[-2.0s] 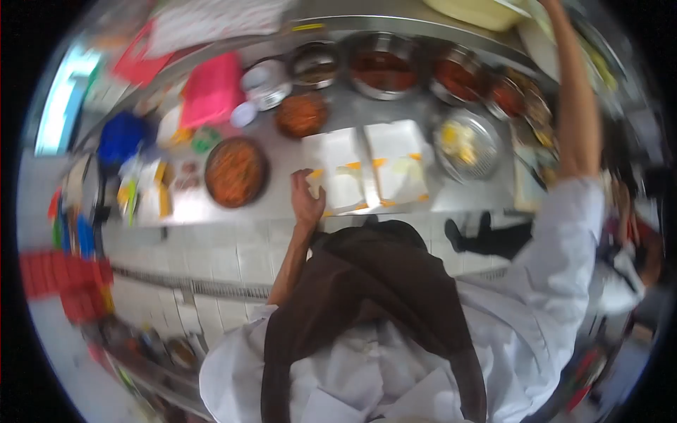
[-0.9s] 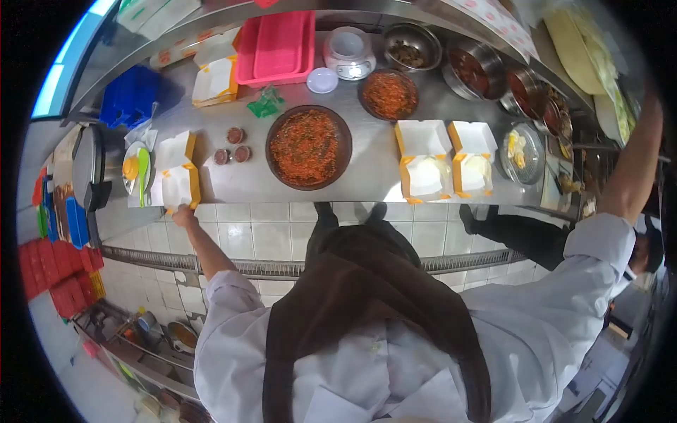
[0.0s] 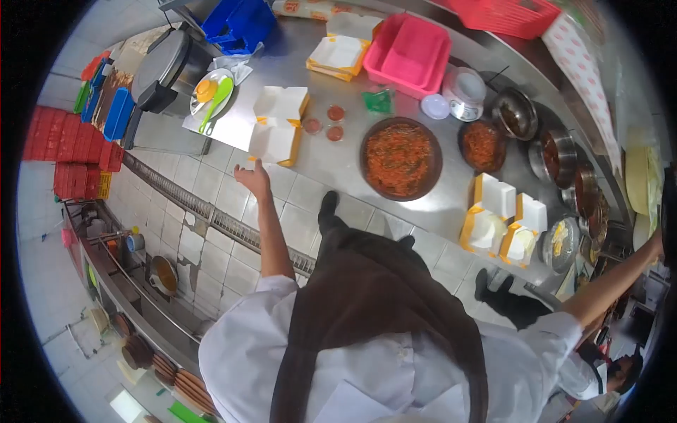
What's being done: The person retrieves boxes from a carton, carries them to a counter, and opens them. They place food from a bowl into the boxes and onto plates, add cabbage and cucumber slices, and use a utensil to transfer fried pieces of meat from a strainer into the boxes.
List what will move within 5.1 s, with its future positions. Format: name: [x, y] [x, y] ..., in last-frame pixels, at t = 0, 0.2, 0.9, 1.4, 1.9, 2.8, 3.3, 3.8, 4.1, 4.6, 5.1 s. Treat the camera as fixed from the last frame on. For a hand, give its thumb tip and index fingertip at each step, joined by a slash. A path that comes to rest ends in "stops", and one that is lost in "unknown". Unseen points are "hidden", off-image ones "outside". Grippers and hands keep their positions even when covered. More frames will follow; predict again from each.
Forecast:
pale green cabbage leaf: hidden [620, 180] [282, 123] [285, 132] [280, 129] stops
pale cabbage leaf: hidden hidden hidden hidden hidden hidden hidden hidden [642, 246] [503, 131] [486, 126]
crumpled pale cabbage leaf: hidden hidden hidden hidden hidden hidden hidden hidden [443, 191] [359, 183] [335, 187]
left hand: [258, 161]/[243, 161] [263, 144]/[253, 131] [277, 127]/[271, 115] [270, 137]/[263, 121] [434, 92]/[430, 70] unknown

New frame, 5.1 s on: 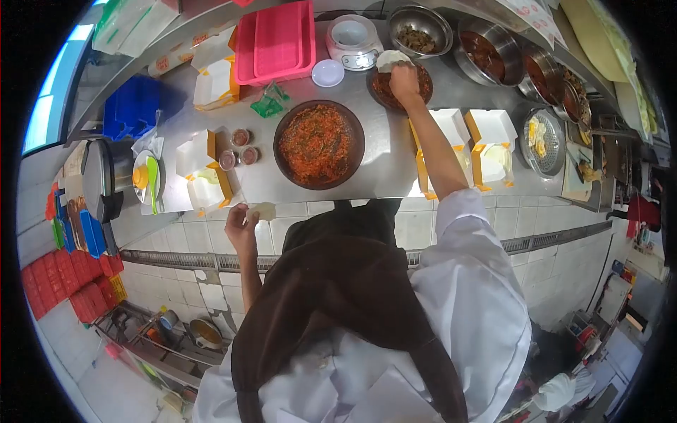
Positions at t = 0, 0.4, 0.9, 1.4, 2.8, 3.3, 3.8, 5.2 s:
crumpled pale cabbage leaf: [262, 211] [307, 184] [325, 198] [343, 129] stops
pale cabbage leaf: hidden hidden hidden hidden hidden hidden [428, 128] [344, 128]
left hand: [256, 213]/[248, 206] [301, 187]/[297, 179] [324, 202]/[324, 187] [337, 122]/[343, 113] [284, 158]/[279, 149] [290, 149]/[287, 140] [335, 128]/[341, 113] [333, 143]/[333, 134]
right hand: [394, 73]/[396, 68] [316, 191]/[313, 184] [328, 192]/[333, 192] [349, 139]/[355, 139] unknown

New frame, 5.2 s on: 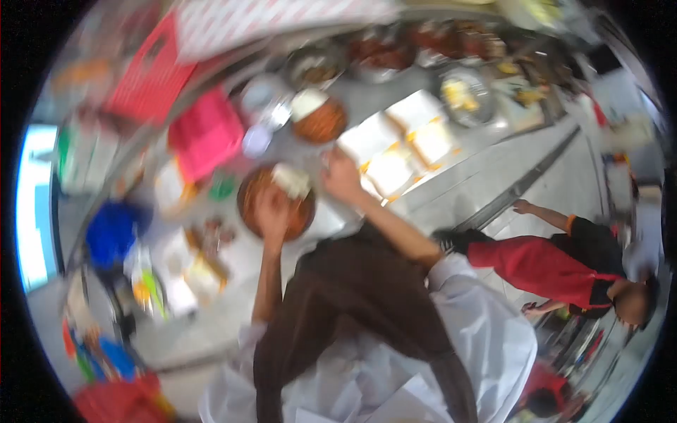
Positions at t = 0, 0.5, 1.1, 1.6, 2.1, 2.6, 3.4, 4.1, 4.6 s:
left hand: [283, 195]/[280, 188] [327, 143]/[330, 134] [549, 6]/[555, 1] outside unknown
right hand: [328, 168]/[328, 155] [480, 153]/[482, 152] [541, 8]/outside [537, 7]/[533, 2] unknown

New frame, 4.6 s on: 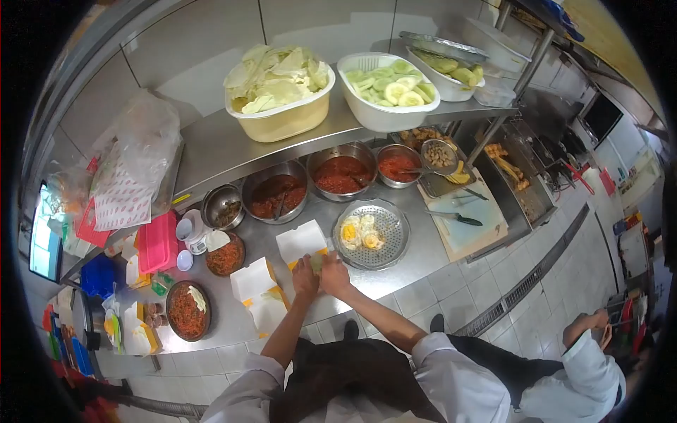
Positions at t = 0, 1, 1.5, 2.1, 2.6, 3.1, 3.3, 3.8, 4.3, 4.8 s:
cucumber slices: hidden [257, 232] [270, 298] stops
left hand: [318, 269]/[307, 256] [237, 253]/[231, 237] [261, 303]/[264, 299] [254, 294]/[246, 277] [350, 78]/[360, 65] [385, 63]/[381, 58] [390, 61]/[388, 56] [211, 242]/[208, 232] [208, 249]/[205, 243] [305, 98]/[320, 77]
right hand: [323, 270]/[324, 259] [270, 238]/[268, 230] [276, 308]/[276, 303] [281, 289]/[289, 281] [382, 65]/[376, 56] [384, 66]/[382, 64] [388, 56]/[387, 56] [250, 236]/[248, 230] [221, 246]/[223, 243] [371, 80]/[365, 64]

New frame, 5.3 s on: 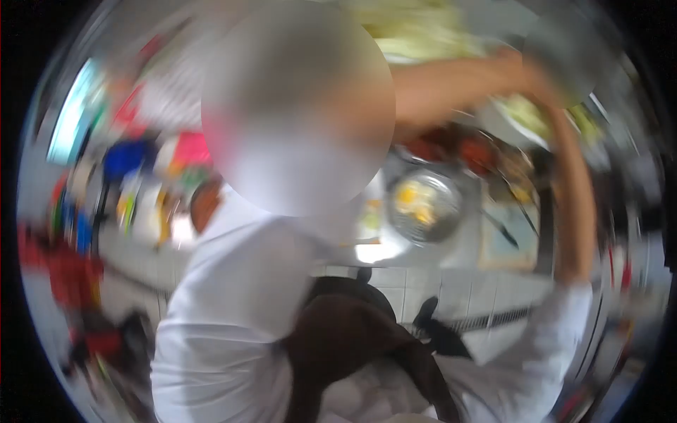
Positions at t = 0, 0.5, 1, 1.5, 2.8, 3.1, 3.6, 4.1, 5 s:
cucumber slice: hidden hidden [484, 228] [368, 247] [299, 235] [307, 235] [300, 226] [305, 224] [309, 223]
left hand: [507, 109]/[508, 99] [497, 126]/[500, 110] [321, 209]/[324, 200] [339, 223]/[341, 218] [215, 222]/[217, 212] [224, 219]/[224, 209] [223, 217]/[223, 204] [220, 217]/[222, 210] [213, 212]/[211, 202]
right hand: [498, 82]/[498, 75] [500, 61]/[509, 54] [480, 232]/[485, 230] [364, 249]/[364, 251] [296, 245]/[305, 242] [301, 243]/[312, 237] [298, 232]/[305, 227] [303, 229]/[311, 224] [344, 233]/[346, 230]

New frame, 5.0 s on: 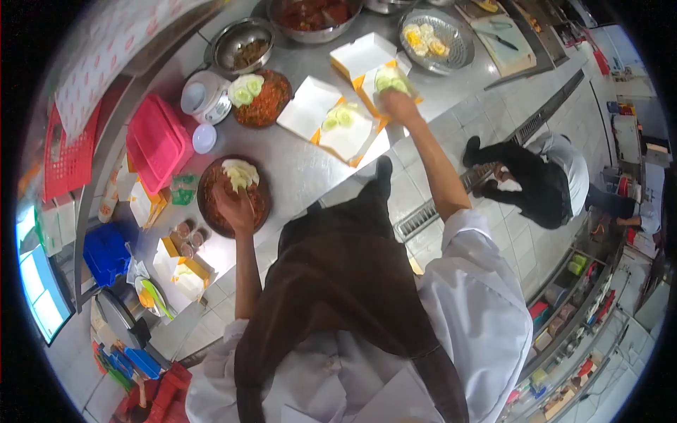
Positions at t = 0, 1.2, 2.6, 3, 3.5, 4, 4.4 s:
metal tongs: hidden [502, 37] hidden [408, 77] [352, 98] [359, 93] [364, 93]
left hand: [240, 186]/[229, 177] [374, 202]/[371, 204] unknown
right hand: [385, 105]/[384, 102] [502, 44]/[505, 40] unknown

